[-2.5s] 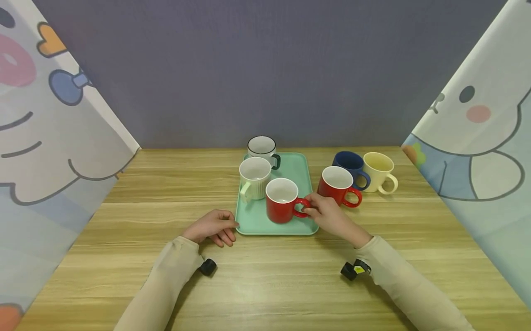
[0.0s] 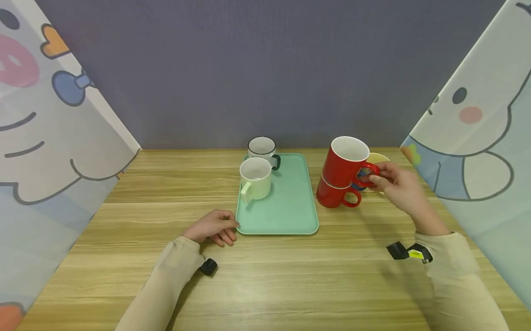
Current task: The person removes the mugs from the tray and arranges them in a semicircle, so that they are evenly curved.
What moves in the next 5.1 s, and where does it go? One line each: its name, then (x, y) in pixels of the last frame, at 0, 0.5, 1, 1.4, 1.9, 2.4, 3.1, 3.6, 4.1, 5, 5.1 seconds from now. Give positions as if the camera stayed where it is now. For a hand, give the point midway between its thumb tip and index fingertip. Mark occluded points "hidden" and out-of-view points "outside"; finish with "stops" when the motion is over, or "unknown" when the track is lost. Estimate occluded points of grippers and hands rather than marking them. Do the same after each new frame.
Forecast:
red mug with white interior: (345, 161) (359, 157) (376, 152) (390, 150) (405, 153) (418, 159) (420, 170) (412, 180) (404, 185) stops
right hand: (375, 175) (389, 170) (403, 166) (416, 165) (431, 167) (443, 175) (445, 187) (437, 197) (430, 203) (422, 206) (422, 207)

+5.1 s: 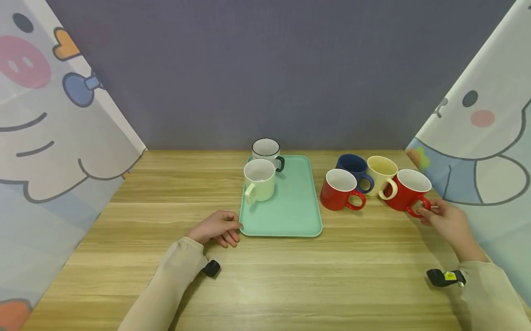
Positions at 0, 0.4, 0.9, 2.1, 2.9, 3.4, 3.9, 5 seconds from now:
right hand: (428, 210) (430, 211) (441, 194) (341, 186) (279, 200) (251, 202) (243, 203) (287, 188)

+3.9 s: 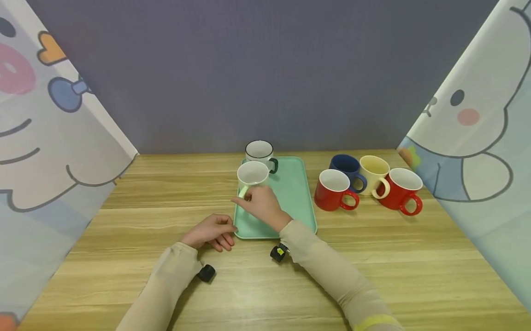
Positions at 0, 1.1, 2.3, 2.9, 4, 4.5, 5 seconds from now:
pale green mug: (253, 180) (260, 184) (266, 187) (282, 178) (336, 168) (364, 171) (396, 173)
right hand: (237, 205) (281, 189) (290, 193) (308, 185) (369, 181) (400, 186) (436, 191)

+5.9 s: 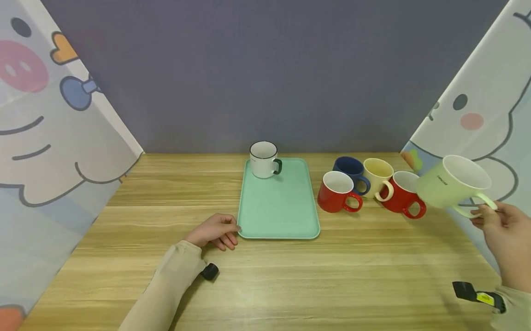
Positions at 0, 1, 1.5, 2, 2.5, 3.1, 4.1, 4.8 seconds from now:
pale green mug: (452, 182) (448, 206) (439, 211) (435, 211) stops
right hand: (494, 210) (488, 230) (476, 237) (464, 239) (452, 231) (461, 224) (377, 183) (313, 173)

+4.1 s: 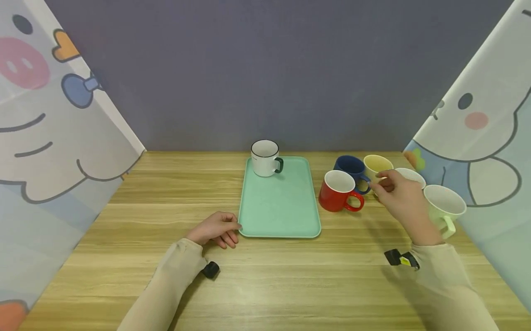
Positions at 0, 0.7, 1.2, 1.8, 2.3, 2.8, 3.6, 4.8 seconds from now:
white mug with black rim and handle: (265, 158) (265, 158) (265, 158) (265, 158) (265, 158) (265, 159) (269, 163) (302, 159)
right hand: (378, 183) (314, 172) (287, 168) (276, 161) (276, 162) (277, 165) (282, 168) (320, 169)

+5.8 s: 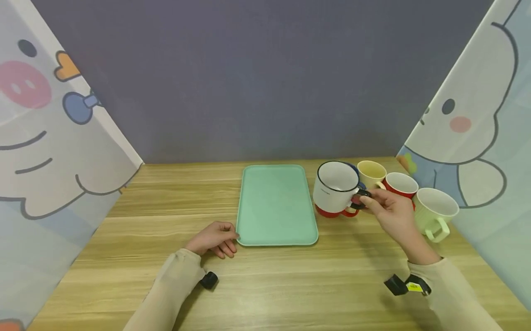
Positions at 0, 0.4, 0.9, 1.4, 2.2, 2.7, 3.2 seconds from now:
white mug with black rim and handle: (335, 188) (359, 190) (392, 195) (429, 200) (478, 214) (493, 233) (456, 241)
right hand: (364, 200) (390, 205) (426, 215) (462, 221) (513, 239) (522, 261) (489, 265)

